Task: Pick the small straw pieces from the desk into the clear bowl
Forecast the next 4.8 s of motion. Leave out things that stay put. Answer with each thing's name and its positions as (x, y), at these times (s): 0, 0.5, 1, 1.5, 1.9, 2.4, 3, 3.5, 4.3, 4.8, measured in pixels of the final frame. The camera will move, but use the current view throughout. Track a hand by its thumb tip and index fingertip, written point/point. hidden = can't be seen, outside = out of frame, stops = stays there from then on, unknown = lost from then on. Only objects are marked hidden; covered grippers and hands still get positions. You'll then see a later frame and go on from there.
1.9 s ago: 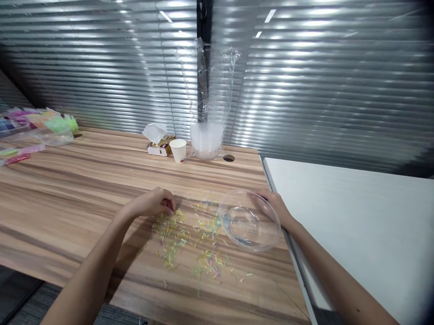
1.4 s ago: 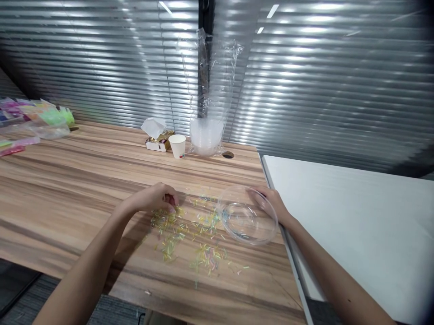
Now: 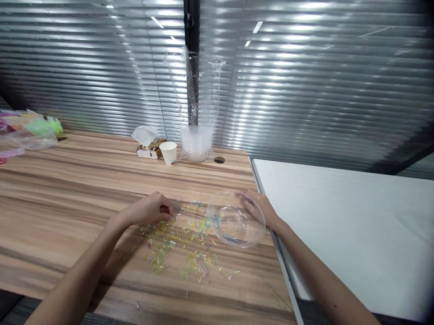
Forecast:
left hand: (169, 218)/(170, 221) (177, 199)/(171, 204) (176, 190)/(178, 187) (179, 199)/(182, 186) (179, 199)/(182, 188) (181, 200)/(183, 189) (181, 196)/(182, 188) (161, 179)/(167, 183) (171, 204)/(181, 200) (177, 203)/(185, 198)
right hand: (244, 199)/(235, 195) (243, 201)/(235, 200) (243, 197)/(237, 201) (241, 196)/(239, 205) (239, 198)/(237, 201) (239, 198)/(234, 198) (242, 195)/(233, 193) (242, 197)/(234, 195) stops

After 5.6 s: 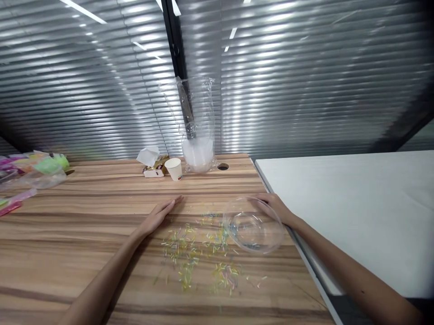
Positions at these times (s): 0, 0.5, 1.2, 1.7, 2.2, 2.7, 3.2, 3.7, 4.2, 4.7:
left hand: (177, 204)/(184, 198) (165, 199)/(180, 196) (176, 223)/(181, 203) (173, 219)/(175, 201) (172, 218)/(177, 211) (171, 218)/(175, 205) (174, 220)/(180, 212) (163, 230)/(174, 219) (143, 282)/(153, 254) outside/(152, 312)
right hand: (252, 201)/(246, 202) (253, 202)/(247, 202) (253, 202)/(246, 202) (261, 202)/(252, 199) (354, 285)/(329, 269) outside/(329, 312) outside/(313, 319) outside outside (275, 274)/(266, 240)

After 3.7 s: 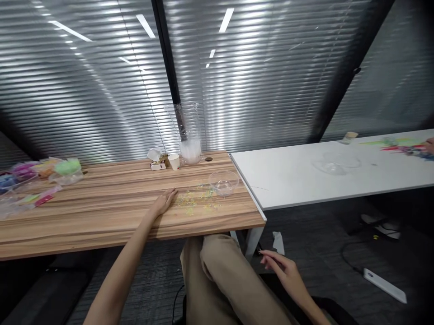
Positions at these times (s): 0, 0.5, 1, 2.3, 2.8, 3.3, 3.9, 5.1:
clear plastic bowl: (224, 183) (224, 183) (224, 183) (214, 198) (216, 198) (237, 197) (223, 206) (225, 195)
left hand: (173, 195)/(178, 192) (166, 217)/(168, 209) (172, 239)/(175, 224) (166, 244)/(175, 232) (167, 242)/(175, 232) (172, 216)/(181, 211) (210, 202)/(215, 205) (213, 185)/(212, 184)
right hand: (266, 256)/(259, 254) (249, 244)/(242, 243) (236, 200)/(233, 189) (225, 219)/(220, 217) (228, 218)/(223, 215) (248, 219)/(242, 213) (233, 227)/(227, 226) (236, 214)/(232, 212)

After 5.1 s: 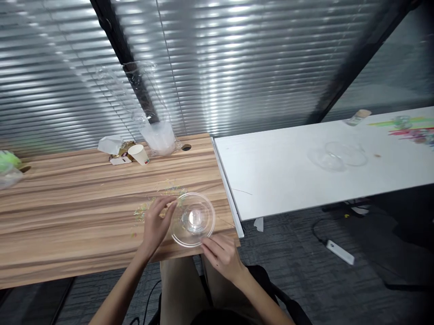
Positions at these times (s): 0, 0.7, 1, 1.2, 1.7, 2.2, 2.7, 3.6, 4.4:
clear plastic bowl: (193, 219) (177, 195) (172, 200) (177, 197) (172, 189) (172, 191) (173, 192) (173, 195) (173, 195)
left hand: (177, 204)/(178, 200) (166, 196)/(169, 192) (157, 191)/(165, 185) (158, 196)/(168, 190) (164, 202)/(170, 196) (159, 197)/(173, 194) (153, 197)/(174, 189) (175, 202)/(178, 208) (169, 203)/(173, 208)
right hand: (205, 244)/(199, 243) (193, 212)/(191, 211) (187, 217)/(184, 219) (185, 217)/(182, 216) (181, 211)/(177, 209) (182, 214)/(177, 211) (183, 215)/(179, 213) (183, 217)/(177, 214) (181, 217)/(176, 217)

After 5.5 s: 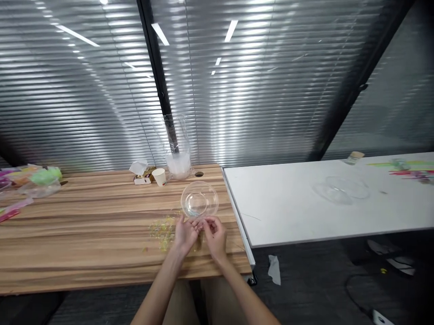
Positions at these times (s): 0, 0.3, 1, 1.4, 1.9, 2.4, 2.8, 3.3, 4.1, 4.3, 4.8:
clear plastic bowl: (199, 201) (195, 204) (204, 203) (202, 201) (195, 210) (196, 210) (182, 203) (191, 207) (218, 190) (217, 189) (214, 189)
left hand: (187, 211)/(198, 213) (185, 211)/(198, 210) (181, 221)/(183, 221) (177, 208)/(184, 204) (193, 230)/(184, 213) (198, 228)/(184, 216) (188, 216)/(176, 212) (195, 219)/(182, 210) (141, 244)/(142, 244) (147, 244)/(147, 245) (148, 247)/(146, 245)
right hand: (206, 221)/(204, 220) (205, 225)/(201, 224) (211, 215)/(210, 213) (215, 207)/(213, 207) (224, 212)/(216, 198) (206, 208)/(200, 207) (207, 208)/(203, 211) (209, 210)/(207, 217) (228, 192)/(228, 197) (225, 193)/(226, 198) (224, 193)/(226, 200)

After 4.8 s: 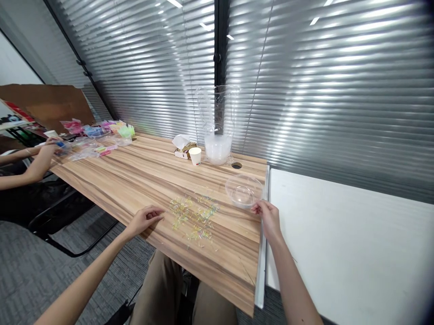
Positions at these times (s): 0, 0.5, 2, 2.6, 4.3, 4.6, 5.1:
clear plastic bowl: (244, 190) (236, 189) (232, 192) stops
left hand: (164, 217)/(165, 212) (165, 213)/(162, 215) (181, 199)/(184, 203) (182, 198)/(185, 198) (186, 203)/(187, 207) (184, 204)/(188, 206) (181, 202)/(183, 202)
right hand: (255, 201)/(254, 208) (249, 200)/(249, 210) (246, 203)/(246, 211) stops

